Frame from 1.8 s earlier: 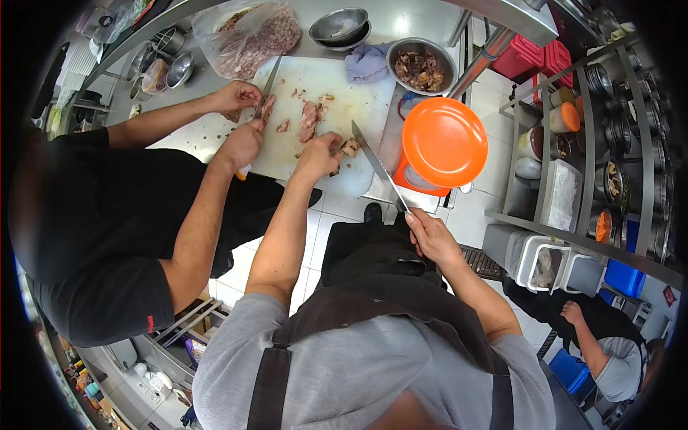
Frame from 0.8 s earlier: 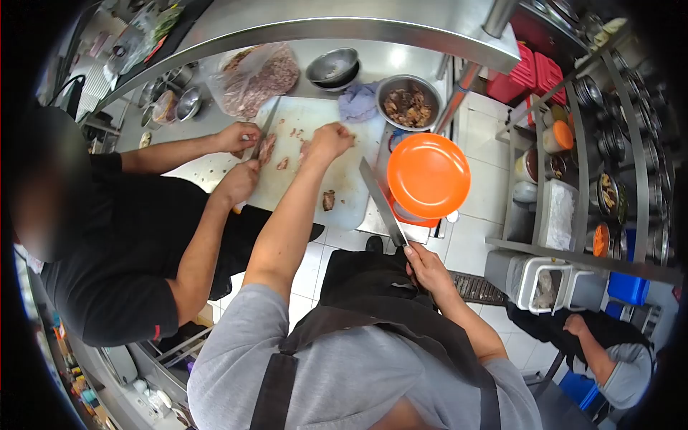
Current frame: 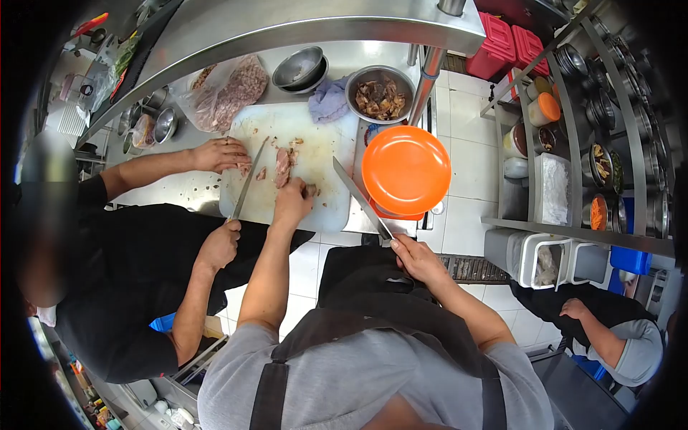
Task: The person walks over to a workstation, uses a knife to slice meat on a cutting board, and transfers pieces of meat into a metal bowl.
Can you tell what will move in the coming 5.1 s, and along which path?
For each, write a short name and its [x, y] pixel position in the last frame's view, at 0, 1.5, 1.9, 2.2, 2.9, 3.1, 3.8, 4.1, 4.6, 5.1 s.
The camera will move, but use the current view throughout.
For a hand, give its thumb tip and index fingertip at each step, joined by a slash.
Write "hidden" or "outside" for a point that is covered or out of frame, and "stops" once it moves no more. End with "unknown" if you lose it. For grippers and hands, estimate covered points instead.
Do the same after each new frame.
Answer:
long steel knife with white handle: [368, 210] [366, 204] [362, 204] [348, 206] [329, 193] [350, 209] [353, 213] [349, 204] [327, 195] [344, 210]
oval roasted meat chunk: hidden [355, 99] [318, 182] [318, 182] [319, 188] [320, 182] [320, 182] [320, 184] [316, 185] [315, 188]
left hand: [311, 191]/[303, 191] [349, 103]/[348, 102] [311, 189]/[312, 197] [303, 194]/[300, 188] [317, 190]/[315, 179] [315, 189]/[313, 180] [316, 188]/[314, 180] [316, 189]/[314, 183] [316, 187]/[313, 181] [311, 194]/[310, 186]
right hand: [393, 243]/[393, 240] [393, 239]/[393, 238] [386, 242]/[385, 236] [375, 245]/[376, 235] [355, 224]/[356, 214] [376, 241]/[378, 232] [378, 244]/[380, 234] [378, 241]/[380, 238] [357, 226]/[363, 223] [370, 240]/[376, 247]

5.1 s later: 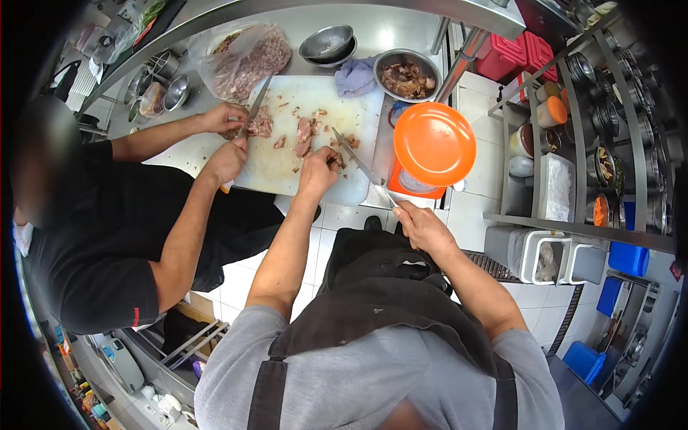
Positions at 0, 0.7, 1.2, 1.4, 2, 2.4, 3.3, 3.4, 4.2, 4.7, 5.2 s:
long steel knife with white handle: [372, 177] [382, 188] [394, 180] [389, 178] [391, 181] [390, 181] [384, 158] [385, 154] [378, 176] [380, 177] [388, 177]
oval roasted meat chunk: [337, 159] [374, 69] hidden hidden hidden hidden hidden hidden hidden hidden hidden
bunch of sliced meat bits: [347, 141] [347, 141] [347, 149] [347, 151] [322, 122] stops
left hand: [333, 164]/[332, 156] [377, 68]/[365, 55] [358, 152]/[349, 135] [359, 170]/[355, 151] [319, 112]/[318, 99] [317, 179]/[318, 175] [383, 186]/[383, 179] [384, 185]/[384, 179] [331, 175]/[335, 172] [349, 99]/[342, 96] [397, 71]/[398, 67]
right hand: [397, 209]/[400, 218] [401, 222]/[403, 214] [413, 221]/[411, 214] [410, 222]/[408, 214] [407, 223]/[406, 217] [408, 222]/[408, 216] [408, 217]/[409, 202] [409, 214]/[409, 198] [400, 216]/[401, 207] [402, 217]/[403, 208] [410, 211]/[408, 203]

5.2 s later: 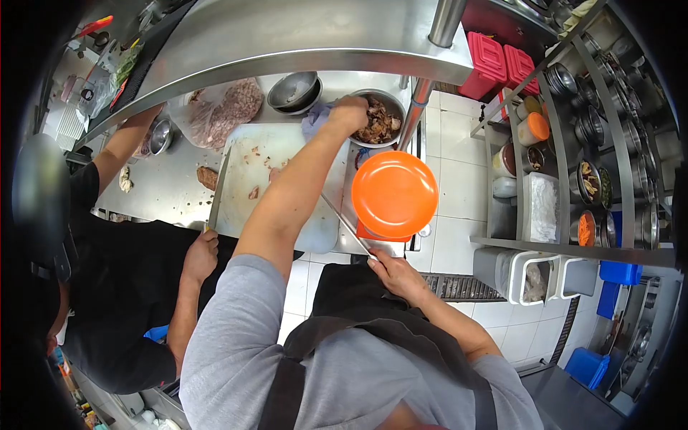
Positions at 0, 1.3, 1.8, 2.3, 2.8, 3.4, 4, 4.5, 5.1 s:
small dark meat piece: hidden hidden hidden hidden hidden hidden [362, 107] [305, 196] [334, 95]
left hand: [361, 114]/[363, 109] [365, 124]/[365, 117] [337, 126]/[340, 112] [343, 116]/[349, 103] [361, 121]/[360, 115] [365, 121]/[369, 112] [365, 116]/[361, 101] [303, 206]/[299, 194] [345, 109]/[339, 95]

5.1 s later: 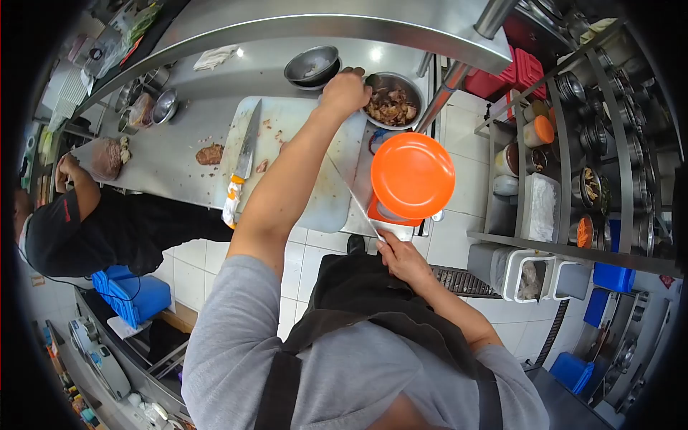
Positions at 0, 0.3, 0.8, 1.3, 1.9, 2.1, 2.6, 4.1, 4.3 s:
dark roasted meat chunk: hidden hidden hidden hidden hidden hidden hidden [367, 74] [348, 121]
left hand: [368, 88]/[363, 73] [391, 114]/[393, 103] [386, 107]/[384, 100] [392, 88]/[387, 77] [375, 116]/[374, 108] [378, 114]/[377, 109] [379, 100]/[381, 90] [361, 79]/[359, 77] [335, 125]/[332, 119]

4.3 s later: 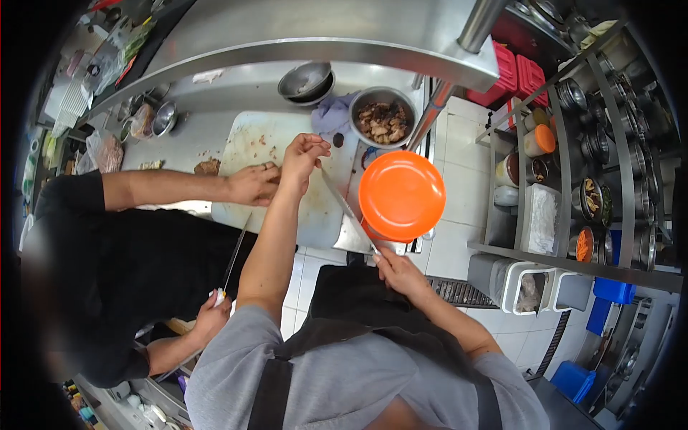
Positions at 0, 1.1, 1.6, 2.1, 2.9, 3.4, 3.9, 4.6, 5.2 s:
long steel knife with white handle: [353, 218] [356, 229] [341, 239] [334, 248] [318, 234] [330, 234] [352, 223] [307, 206] [353, 229]
dark roasted meat chunk: [338, 140] [314, 190] [309, 221] [310, 219] [310, 219] [293, 215] [285, 193] [274, 157] hidden
left hand: [325, 143]/[322, 137] [312, 193]/[316, 184] [306, 225]/[301, 219] [306, 226]/[305, 219] [306, 226]/[307, 219] [296, 220]/[294, 211] [339, 236]/[343, 227] [281, 164]/[273, 145] [380, 127]/[381, 122]
right hand: [376, 258]/[376, 254] [378, 269]/[377, 260] [369, 276]/[368, 270] [365, 285]/[366, 275] [344, 268]/[347, 260] [358, 272]/[360, 262] [367, 265]/[370, 256] [320, 240]/[325, 229] [361, 265]/[364, 246]

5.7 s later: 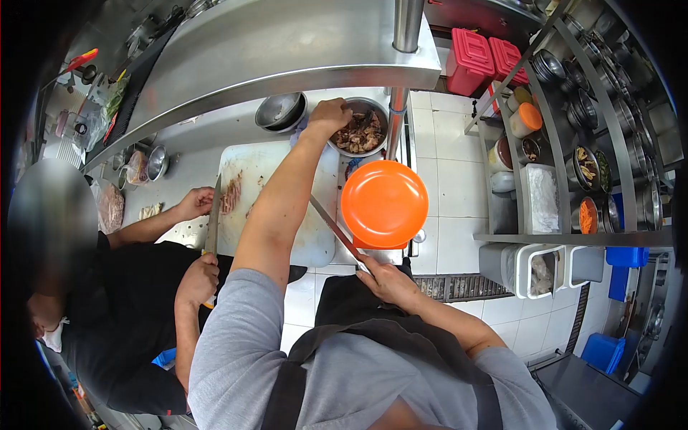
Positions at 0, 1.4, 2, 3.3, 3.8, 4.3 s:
golden-brown meat chunk: hidden [362, 107] [312, 138] [306, 210] [312, 218] [312, 222]
left hand: [349, 111]/[344, 107] [363, 118]/[363, 104] [312, 152]/[309, 144] [303, 213]/[304, 207] [302, 218]/[302, 217] [307, 226]/[305, 220]

